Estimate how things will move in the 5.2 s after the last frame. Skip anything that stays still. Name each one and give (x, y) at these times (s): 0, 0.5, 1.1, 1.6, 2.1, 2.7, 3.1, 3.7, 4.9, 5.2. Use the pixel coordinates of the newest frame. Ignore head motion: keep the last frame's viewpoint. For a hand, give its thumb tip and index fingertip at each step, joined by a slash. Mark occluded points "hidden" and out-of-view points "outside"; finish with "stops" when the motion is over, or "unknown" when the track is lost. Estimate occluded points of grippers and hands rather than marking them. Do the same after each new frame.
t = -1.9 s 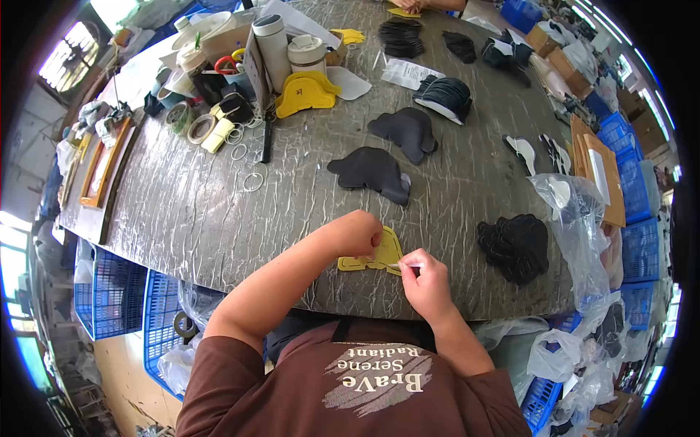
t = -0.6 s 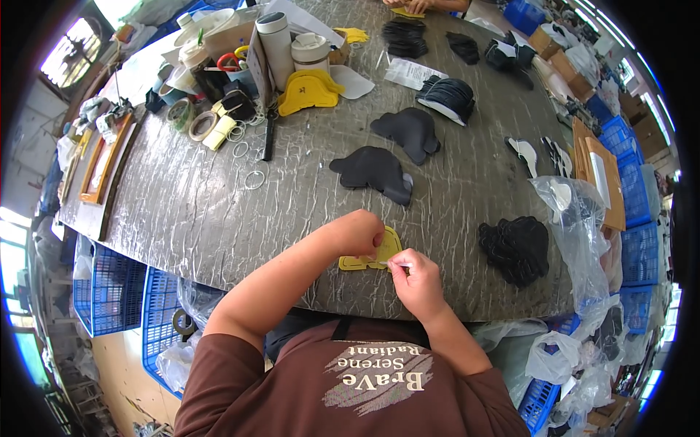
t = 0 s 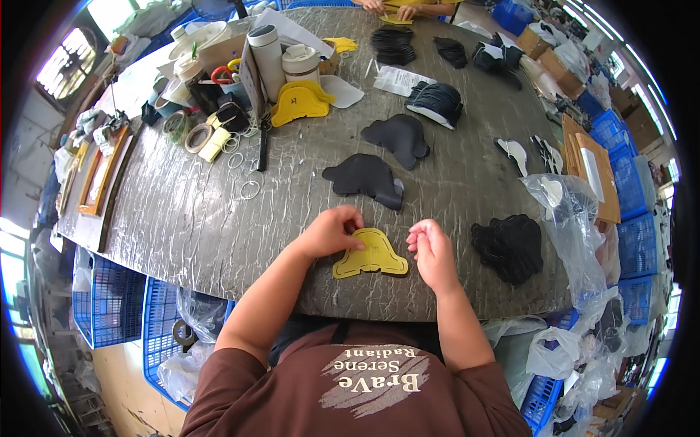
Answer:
yellow template: (371, 255) (331, 219) (325, 218) (319, 211) (315, 210) (365, 253) stops
white marking pen: (416, 247) hidden hidden (378, 185) (387, 217) (397, 264) (390, 270) stops
black fabric piece: hidden (350, 259) (500, 236) (512, 241) stops
black fabric piece: (363, 177) (363, 177) (363, 177) (357, 173) (392, 159) (376, 276) (366, 276) hidden hidden hidden
left hand: (357, 253)/(356, 234) (312, 203)/(312, 198) (310, 200)/(308, 196) (306, 194)/(309, 190) (306, 195)/(308, 190) (358, 236)/(354, 223) (347, 269)/(343, 242) (344, 282)/(342, 270) (345, 283)/(349, 272) (369, 303)/(371, 275)
right hand: (418, 233)/(411, 233) (371, 248)/(373, 233) (500, 218)/(515, 205) (377, 202)/(383, 191) (401, 184)/(398, 184) (379, 282)/(402, 254) (379, 284)/(391, 261) (384, 284)/(391, 265) stops

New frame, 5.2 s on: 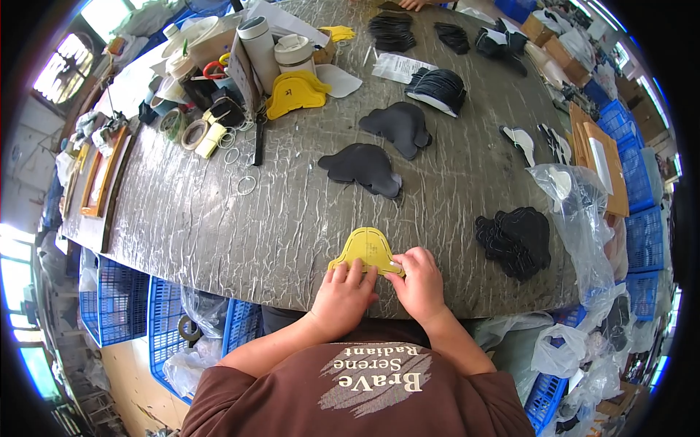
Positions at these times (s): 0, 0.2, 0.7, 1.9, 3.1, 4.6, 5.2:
yellow template: (367, 250) (369, 251) (352, 252) (361, 255) (369, 252) (373, 249) (373, 248)
white marking pen: (396, 263) (404, 249) (358, 250) (362, 234) (391, 226) (412, 280) (358, 271)
left hand: (370, 298)/(372, 270) (378, 313)/(376, 271) (382, 314)/(373, 277) (384, 314)/(378, 271) (382, 313)/(377, 271) (369, 287)/(367, 270) (363, 254)/(362, 245)
right hand: (390, 277)/(396, 261) (398, 262)/(402, 252) (350, 255)/(354, 252) (358, 231)/(363, 229) (388, 224)/(393, 223) (408, 281)/(412, 282) (351, 274)/(357, 272)

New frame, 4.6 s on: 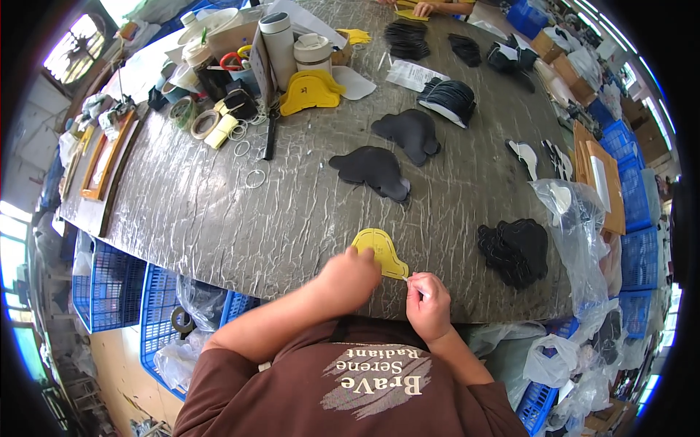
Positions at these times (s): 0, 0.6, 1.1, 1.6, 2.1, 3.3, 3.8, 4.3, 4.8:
yellow template: (376, 251) (376, 250) (379, 250) (369, 255) (370, 256) (372, 257) (343, 211) (327, 214) (318, 213)
white marking pen: (413, 283) (362, 272) (358, 272) (377, 266) (387, 266) (442, 257) (506, 239) (554, 223) (394, 174)
black fabric piece: hidden hidden hidden hidden hidden hidden (362, 264) (518, 239) (519, 245)
left hand: (370, 288)/(368, 272) (366, 255)/(365, 247) (365, 257)/(365, 247) (364, 255)/(364, 248) (363, 257)/(363, 248) (364, 245)/(364, 230) (314, 202)/(322, 192) (309, 201)/(313, 193) (307, 193)/(310, 187)
right hand: (409, 284)/(413, 285) (354, 274)/(361, 272) (347, 274)/(354, 273) (375, 263)/(379, 264) (385, 262)/(390, 264) (436, 253)/(437, 249) (379, 248)/(379, 234) (531, 237)/(541, 225) (386, 194)/(397, 184)

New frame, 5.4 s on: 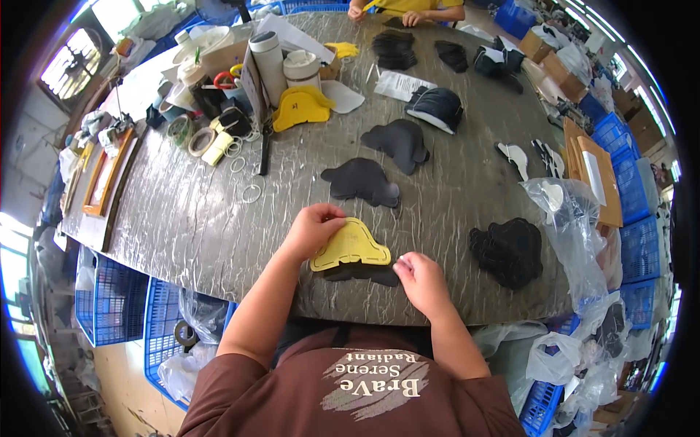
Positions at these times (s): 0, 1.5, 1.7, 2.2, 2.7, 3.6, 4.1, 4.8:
yellow template: (350, 247) (363, 260) (363, 260) (365, 259) (362, 260) (355, 264) (365, 261) hidden
white marking pen: (404, 262) hidden (387, 277) (388, 278) (389, 246) (359, 247) (372, 230) (381, 234)
left hand: (342, 221)/(341, 219) (342, 282)/(342, 272) (342, 282)/(343, 271) (344, 290)/(349, 274) (376, 319)/(371, 279) stops

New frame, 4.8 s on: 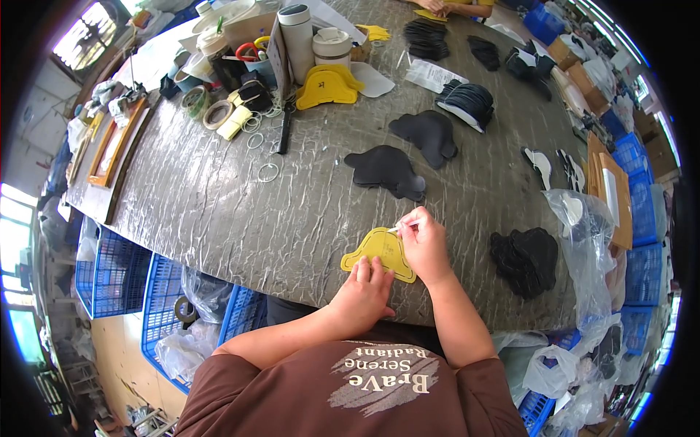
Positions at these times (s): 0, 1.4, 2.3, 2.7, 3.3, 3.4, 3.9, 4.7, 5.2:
white marking pen: (401, 226) (429, 277) (413, 277) (360, 266) (371, 268) (375, 266) (396, 265) (400, 268) (418, 276)
right hand: (402, 223)/(405, 225) (424, 276)/(429, 278) (405, 278)/(411, 278) (357, 268)/(361, 266) (367, 269)/(374, 269) (372, 268)/(379, 267) (391, 265)/(398, 264) (396, 269)/(403, 269) (413, 276)/(419, 277)

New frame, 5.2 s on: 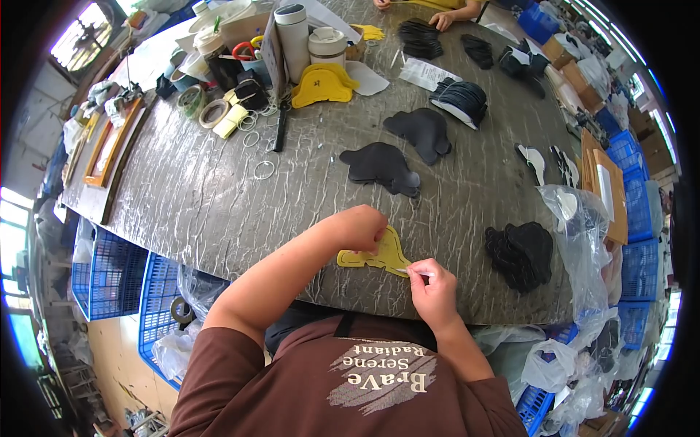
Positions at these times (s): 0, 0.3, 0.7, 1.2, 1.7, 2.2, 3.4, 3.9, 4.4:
yellow template: (378, 252) (380, 251) (347, 201) (327, 203) (319, 197) (325, 197) (350, 196) (397, 256) (386, 259)
white marking pen: (413, 271) (427, 266) (401, 228) (401, 201) (401, 174) (392, 183) (427, 241) (421, 273) (409, 283)
black fabric piece: hidden hidden (373, 249) (462, 244) (524, 249) stops
black fabric piece: (380, 166) (380, 166) (380, 166) (380, 166) (380, 166) (379, 163) (400, 239) (378, 283) hidden
left hand: (370, 255)/(370, 245) (371, 247)/(375, 222) (328, 193)/(326, 187) (315, 193)/(316, 187) (311, 191)/(314, 179) (317, 188)/(319, 179) (334, 187)/(333, 182) (381, 267)/(381, 243) (362, 284)/(365, 267)
right hand: (408, 271)/(414, 273) (423, 263)/(426, 264) (399, 240)/(399, 225) (485, 248)/(492, 233) (388, 194)/(405, 177) (396, 191)/(399, 184) (417, 247)/(426, 245) (409, 284)/(422, 262) (401, 288)/(411, 269)

